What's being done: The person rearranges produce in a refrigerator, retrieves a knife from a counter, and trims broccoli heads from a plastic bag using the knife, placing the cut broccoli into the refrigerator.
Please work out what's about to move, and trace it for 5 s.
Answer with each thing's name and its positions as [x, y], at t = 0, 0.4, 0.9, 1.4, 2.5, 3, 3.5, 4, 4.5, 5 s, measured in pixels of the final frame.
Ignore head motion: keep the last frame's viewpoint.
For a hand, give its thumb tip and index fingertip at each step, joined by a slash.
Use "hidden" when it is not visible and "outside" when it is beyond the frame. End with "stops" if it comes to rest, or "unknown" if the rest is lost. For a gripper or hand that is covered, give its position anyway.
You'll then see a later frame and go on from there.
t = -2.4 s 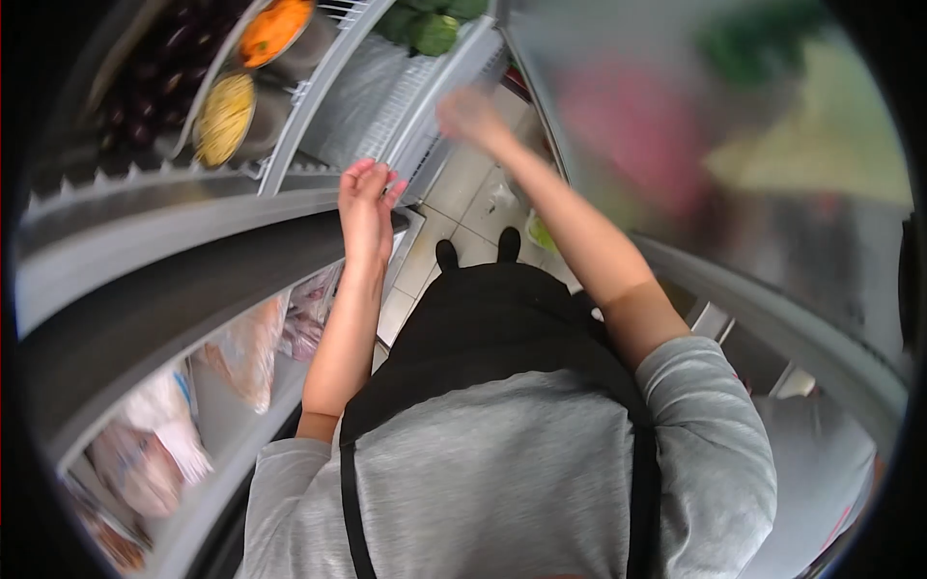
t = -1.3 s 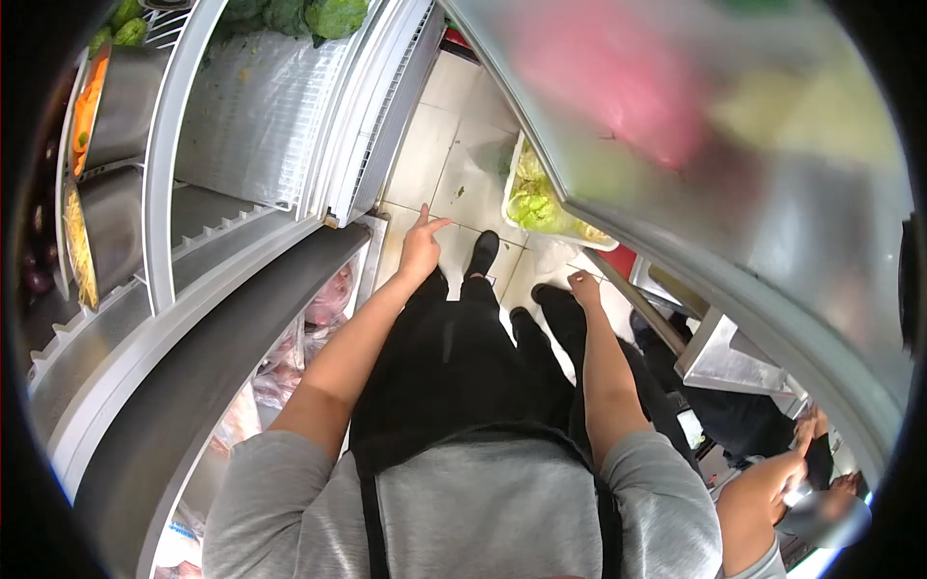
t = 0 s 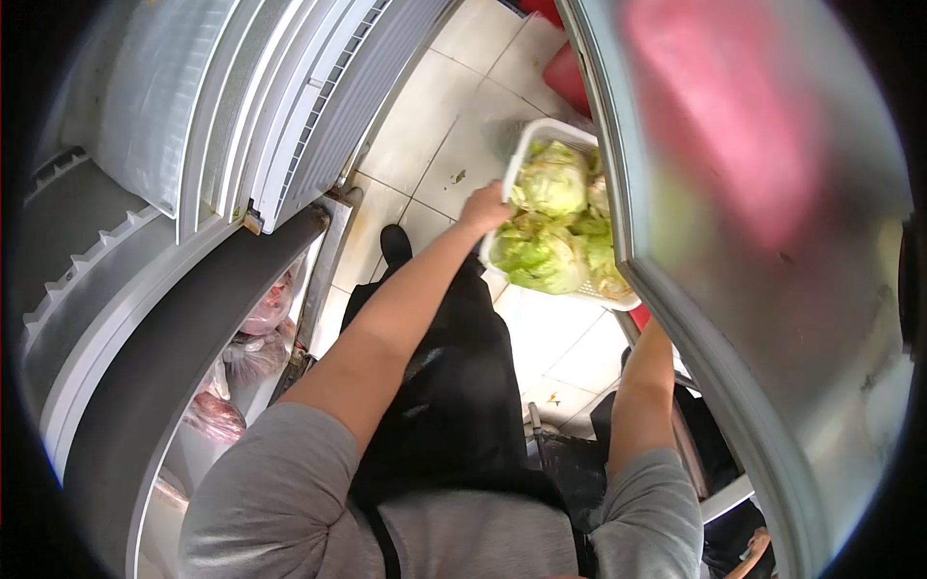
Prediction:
white plastic basket of lettuce: [568, 220] [494, 300] [537, 556] [645, 570] [775, 438] [784, 437] stops
left hand: [511, 205]/[503, 195] [385, 279]/[379, 263] [385, 463]/[387, 451] [671, 551]/[695, 519] [895, 314]/[897, 296] [524, 532]/[621, 513] [440, 380]/[499, 391] [580, 549]/[587, 545] [603, 550]/[604, 549] outside
right hand: [640, 260]/[646, 256] [579, 335]/[586, 338] [579, 545]/[589, 543] outside [689, 525]/[698, 516] [683, 544]/[672, 530] [561, 528]/[565, 526] [464, 559]/[459, 559] [439, 573]/[435, 575] [400, 554]/[391, 549]

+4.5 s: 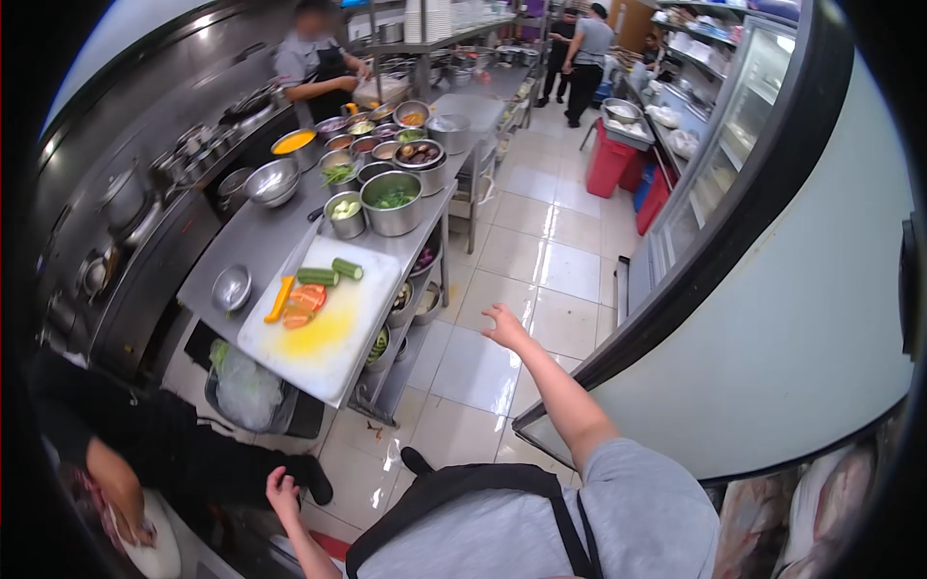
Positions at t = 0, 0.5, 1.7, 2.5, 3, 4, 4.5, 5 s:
yellow-handled kitchen knife: hidden hidden hidden [432, 115] [443, 54] [503, 295] [478, 429] [561, 504]
left hand: [288, 478]/[283, 468] [268, 273]/[268, 262] [414, 74]/[413, 72] [430, 109]/[430, 109] [433, 41]/[430, 39] [492, 302]/[490, 314] [488, 451]/[494, 454] [576, 526]/[579, 524]
right hand: [483, 332]/[485, 310] [532, 331]/[542, 325] [609, 310]/[612, 315] [576, 207]/[578, 209] [554, 189]/[556, 191] [469, 231]/[459, 236] [444, 317]/[437, 331] [441, 440]/[435, 455]

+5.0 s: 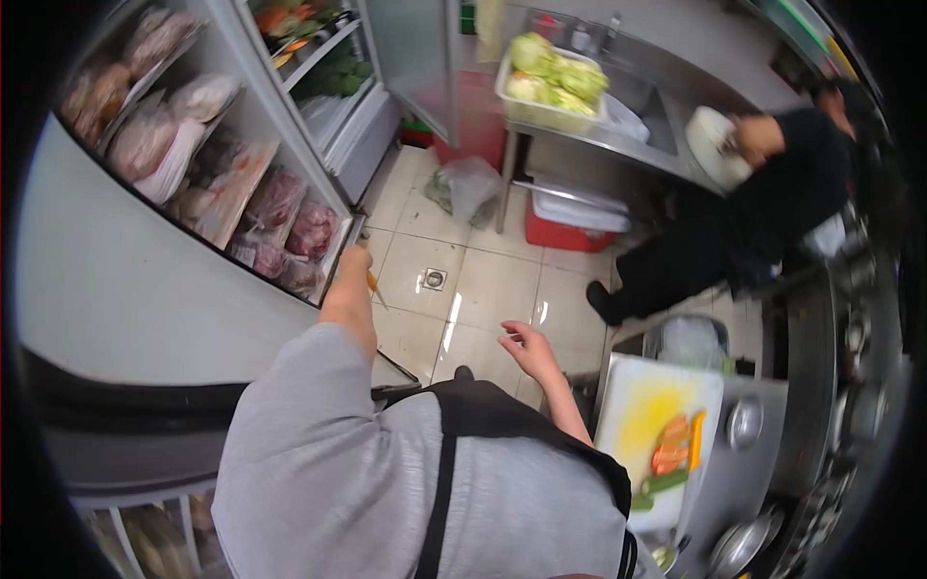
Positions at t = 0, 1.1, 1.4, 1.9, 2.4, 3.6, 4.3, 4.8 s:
yellow-handled kitchen knife: [375, 287] [417, 149] [429, 159] [454, 171] [458, 180] [468, 167] [454, 169] [451, 164]
solid grey freezer door: [167, 297] [167, 297] [188, 270] [156, 400] [138, 234] [344, 150] stops
left hand: [363, 261]/[360, 262] [400, 150]/[406, 158] [348, 272]/[354, 284] [297, 479]/[292, 476] [331, 261]/[326, 268] [314, 104]/[315, 109] [405, 188]/[402, 193] [437, 184]/[434, 185]
right hand: [502, 340]/[506, 325] [411, 150]/[406, 159] [423, 159]/[424, 160] [442, 166]/[443, 168] [445, 175]/[446, 177] [464, 176]/[467, 176] [453, 177]/[461, 174] [485, 181]/[486, 174]

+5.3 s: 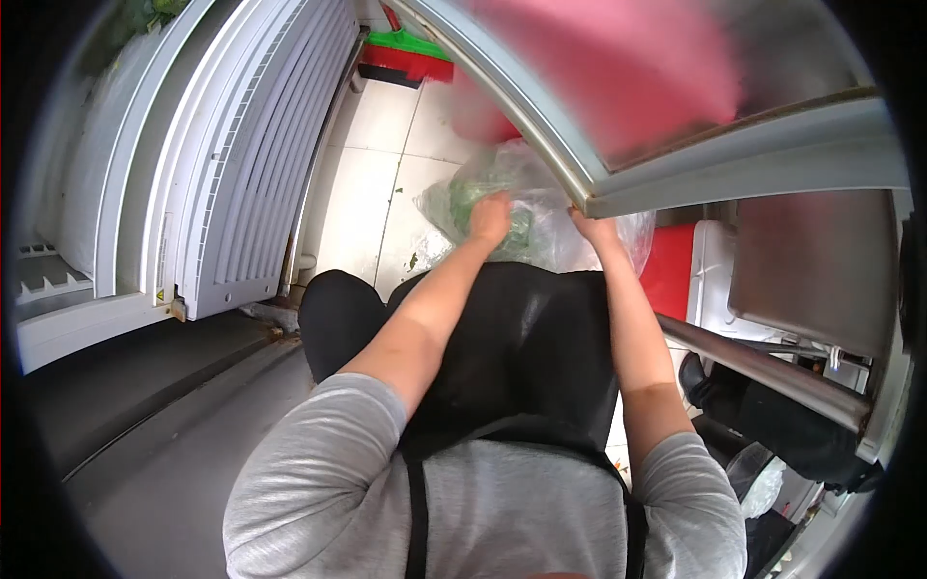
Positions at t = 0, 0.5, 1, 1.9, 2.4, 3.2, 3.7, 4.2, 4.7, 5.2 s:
yellow-handled kitchen knife: [522, 188] [505, 163] [469, 252] [440, 251] [433, 182] [600, 226] [553, 198] [608, 237] [455, 235] [461, 211]
clear plastic bag of broccoli: [507, 217] [454, 230] [440, 219] [450, 213] [442, 216] [464, 220] stops
left hand: [511, 204]/[507, 201] [422, 210]/[413, 214] [384, 165]/[391, 173] [395, 186]/[396, 185] [375, 194]/[378, 198] [305, 130]/[316, 121] [446, 192]/[437, 166] [431, 130]/[427, 113] [426, 205]/[424, 208] [416, 213]/[417, 214]
right hand: [566, 202]/[573, 195] [522, 184]/[527, 166] [469, 275]/[477, 257] [437, 261]/[448, 252] [430, 204]/[441, 182] [612, 246]/[609, 228] [540, 217]/[554, 205] [602, 248]/[610, 235] [457, 256]/[466, 244] [457, 237]/[471, 215]

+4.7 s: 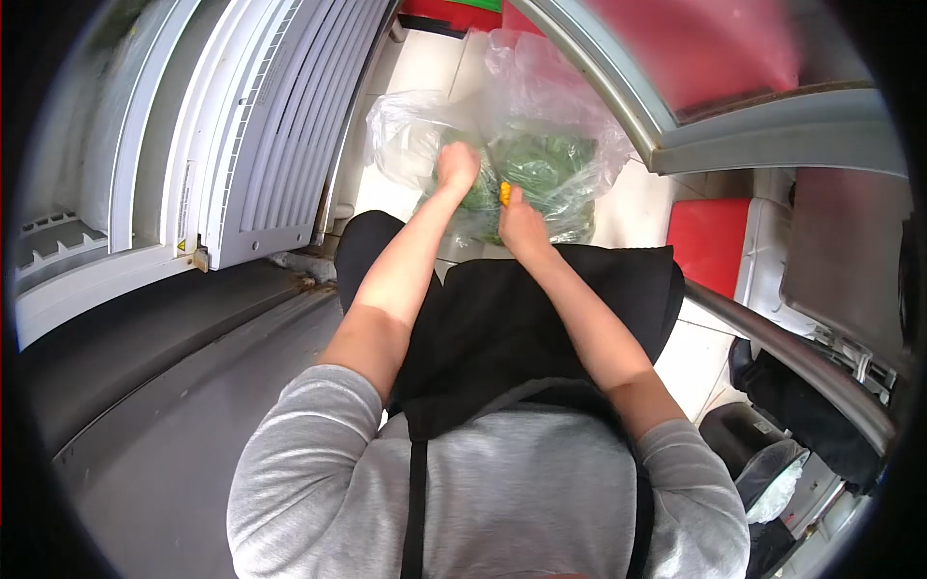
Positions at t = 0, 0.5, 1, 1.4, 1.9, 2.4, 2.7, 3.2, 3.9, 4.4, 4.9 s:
yellow-handled kitchen knife: [503, 185] [511, 160] [525, 136] [633, 157] [588, 158] [560, 224] [557, 183] [538, 175] [544, 214] [526, 172] [527, 173]
large broccoli head: hidden hidden [518, 178] [518, 178] [513, 168] [478, 134] [439, 137] [435, 112] [458, 82] hidden [137, 10]
left hand: [472, 153]/[470, 156] [461, 162]/[462, 163] [424, 169]/[426, 166] [362, 113]/[365, 109] [527, 197]/[522, 153] [469, 138]/[444, 116] [420, 142]/[403, 129] [425, 116]/[401, 99] [466, 131]/[396, 57] unknown
right hand: [505, 208]/[515, 195] [506, 187]/[522, 164] [551, 151]/[547, 133] [648, 170]/[645, 158] [589, 176]/[600, 156] [551, 250]/[562, 233] [536, 223]/[542, 194] [540, 198]/[539, 177] [544, 228]/[550, 215] [537, 201]/[544, 172] [536, 199]/[543, 169]

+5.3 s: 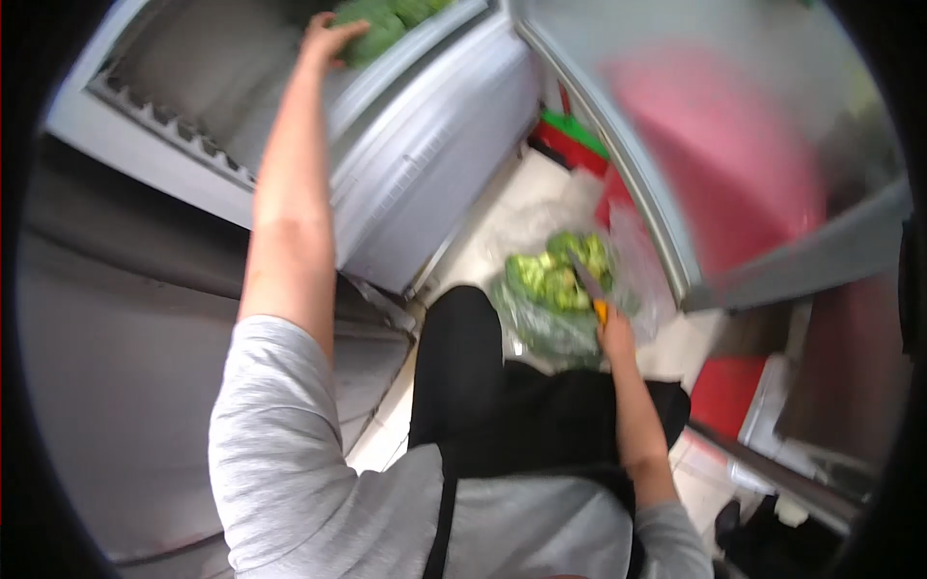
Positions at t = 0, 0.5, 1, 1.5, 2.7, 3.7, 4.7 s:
yellow-handled kitchen knife: [597, 298] [605, 314] [608, 332] [608, 329] [608, 294] [620, 322] [630, 331]
broccoli head with long pale stalk: [527, 275] [527, 275] [537, 272] [557, 292] [526, 255] [317, 71] [305, 85]
left hand: [364, 23]/[331, 18] [501, 135]/[475, 110] [548, 260]/[553, 246] [571, 278]/[556, 268] [518, 247]/[518, 243] [382, 79]/[309, 60] [576, 282]/[571, 267]
right hand: [602, 325]/[610, 304] [604, 328]/[611, 317] [602, 348]/[605, 344] [606, 344]/[607, 342] [590, 324]/[605, 299] [619, 334]/[626, 326] [628, 342]/[637, 333]

